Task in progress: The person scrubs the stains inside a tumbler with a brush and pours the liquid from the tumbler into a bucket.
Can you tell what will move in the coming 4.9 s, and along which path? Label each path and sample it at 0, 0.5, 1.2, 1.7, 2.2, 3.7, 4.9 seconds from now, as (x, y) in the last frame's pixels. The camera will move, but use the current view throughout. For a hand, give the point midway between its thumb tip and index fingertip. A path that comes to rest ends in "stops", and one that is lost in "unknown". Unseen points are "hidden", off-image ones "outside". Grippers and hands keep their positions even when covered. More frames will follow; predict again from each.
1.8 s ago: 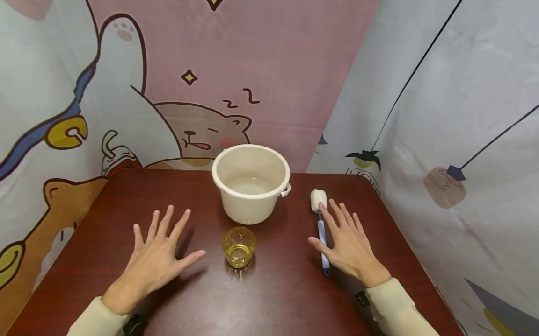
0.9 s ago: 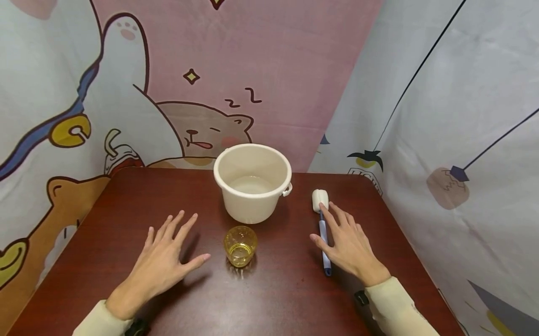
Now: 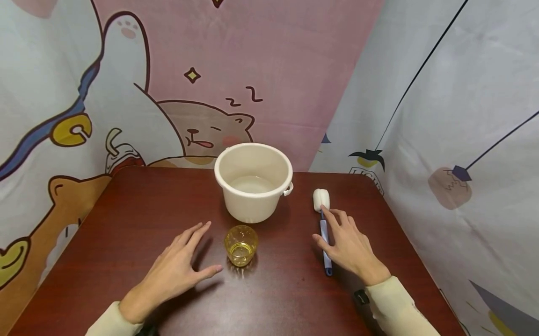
blue-handled cup brush with white sponge head: (324, 230) (324, 230) (324, 230) (324, 230) (324, 230) (324, 230) (336, 222)
left hand: (221, 245) (230, 247) (240, 246) (244, 244) stops
right hand: (324, 223) (324, 222) (325, 225) (325, 226) (326, 228) (329, 232) (349, 231)

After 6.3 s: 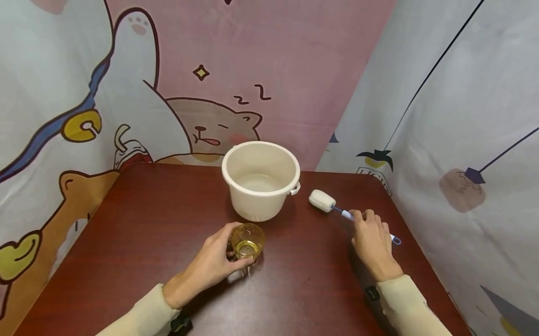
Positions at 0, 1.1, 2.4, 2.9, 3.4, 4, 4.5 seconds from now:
blue-handled cup brush with white sponge head: (353, 217) (352, 216) (344, 217) (338, 218) (327, 217) (312, 218) (300, 219)
right hand: (363, 221) (361, 217) (352, 217) (344, 216) (335, 215) (323, 215) (313, 215)

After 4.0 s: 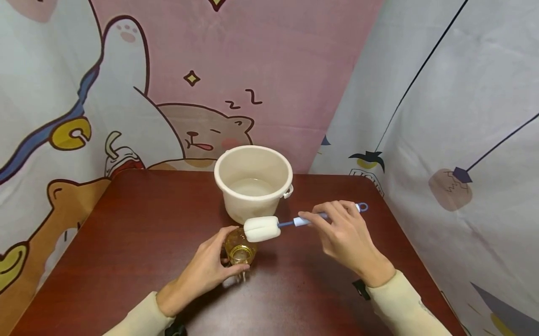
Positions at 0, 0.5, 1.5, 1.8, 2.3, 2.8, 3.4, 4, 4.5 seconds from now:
blue-handled cup brush with white sponge head: (305, 220) (293, 222) (273, 224) (267, 226) (262, 228) (260, 231) stops
right hand: (315, 217) (306, 218) (282, 216) (275, 218) (269, 220) (266, 226) (262, 229) stops

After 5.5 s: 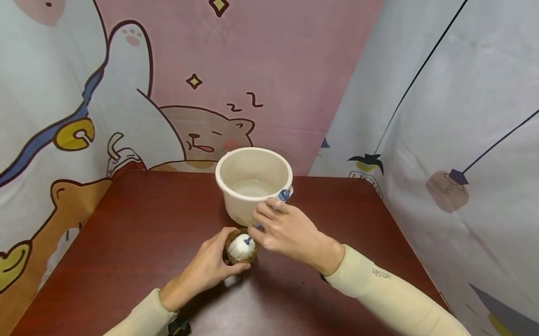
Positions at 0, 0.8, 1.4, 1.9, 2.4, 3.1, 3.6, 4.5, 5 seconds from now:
right hand: (265, 224) (261, 224) (260, 223) (263, 219) (264, 221) (263, 228) (262, 231) (254, 229) (254, 227)

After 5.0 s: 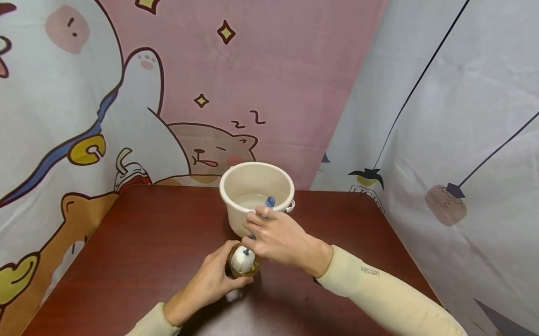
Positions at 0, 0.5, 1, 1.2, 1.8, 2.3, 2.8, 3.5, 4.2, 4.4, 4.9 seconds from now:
right hand: (256, 238) (262, 235) (271, 238) (271, 236) (270, 237) (262, 243) (255, 240) (257, 234) (266, 233) stops

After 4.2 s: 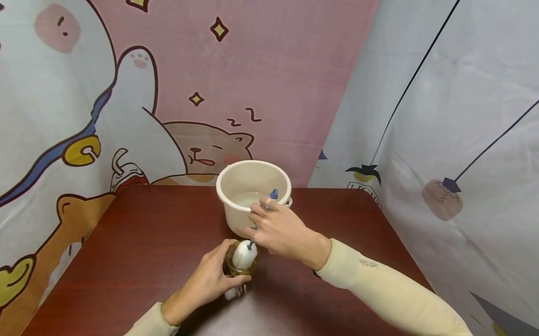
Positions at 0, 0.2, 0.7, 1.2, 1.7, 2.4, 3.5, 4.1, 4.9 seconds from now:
blue-handled cup brush with white sponge head: (256, 230) (257, 232) (260, 234) (258, 240) (251, 241) (245, 238) (252, 232) (250, 239) (254, 235)
right hand: (263, 231) (265, 232) (266, 234) (263, 239) (257, 243) (246, 238) (256, 234) (253, 241) (257, 236)

